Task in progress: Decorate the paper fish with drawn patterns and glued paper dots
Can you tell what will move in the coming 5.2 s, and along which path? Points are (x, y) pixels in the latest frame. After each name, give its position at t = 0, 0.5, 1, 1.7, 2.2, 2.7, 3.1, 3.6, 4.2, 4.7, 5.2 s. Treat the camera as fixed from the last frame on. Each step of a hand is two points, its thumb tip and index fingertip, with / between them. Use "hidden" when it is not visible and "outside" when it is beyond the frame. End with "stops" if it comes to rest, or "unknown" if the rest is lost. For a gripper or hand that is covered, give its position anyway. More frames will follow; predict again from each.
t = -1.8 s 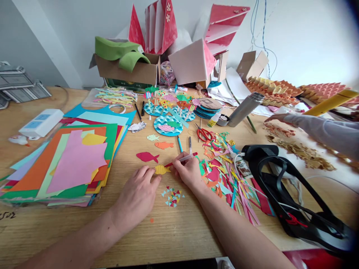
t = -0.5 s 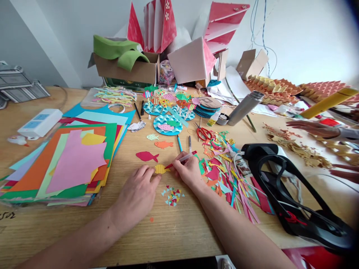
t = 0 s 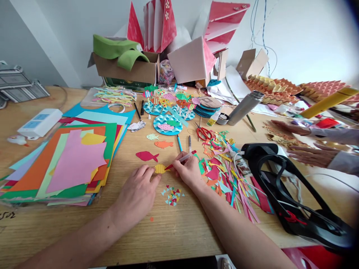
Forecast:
left hand: (150, 185)/(160, 177) (150, 185)/(160, 177) (150, 185)/(159, 178) (149, 185)/(159, 178) (149, 185)/(159, 177) (149, 185)/(159, 177) (149, 184)/(159, 177) (154, 181)/(163, 172) (163, 188)/(168, 178) (155, 183)/(167, 182) (146, 182)/(165, 180)
right hand: (175, 164)/(175, 165) (174, 162)/(177, 165) (172, 156)/(172, 159) (176, 160)/(176, 164) (176, 161)/(176, 163) (175, 162)/(177, 165) (173, 156)/(173, 159) (171, 159)/(172, 164) (174, 155)/(176, 160) (177, 154)/(179, 158) (172, 158)/(175, 161)

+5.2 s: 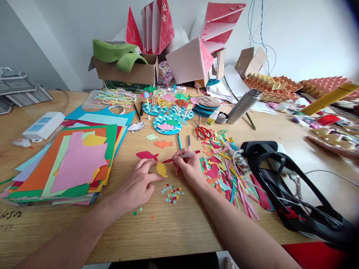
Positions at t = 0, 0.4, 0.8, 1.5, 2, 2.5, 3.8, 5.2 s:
left hand: (146, 181)/(165, 179) (145, 180)/(162, 179) (145, 180)/(162, 180) (145, 180)/(162, 180) (144, 181)/(162, 180) (144, 180)/(161, 180) stops

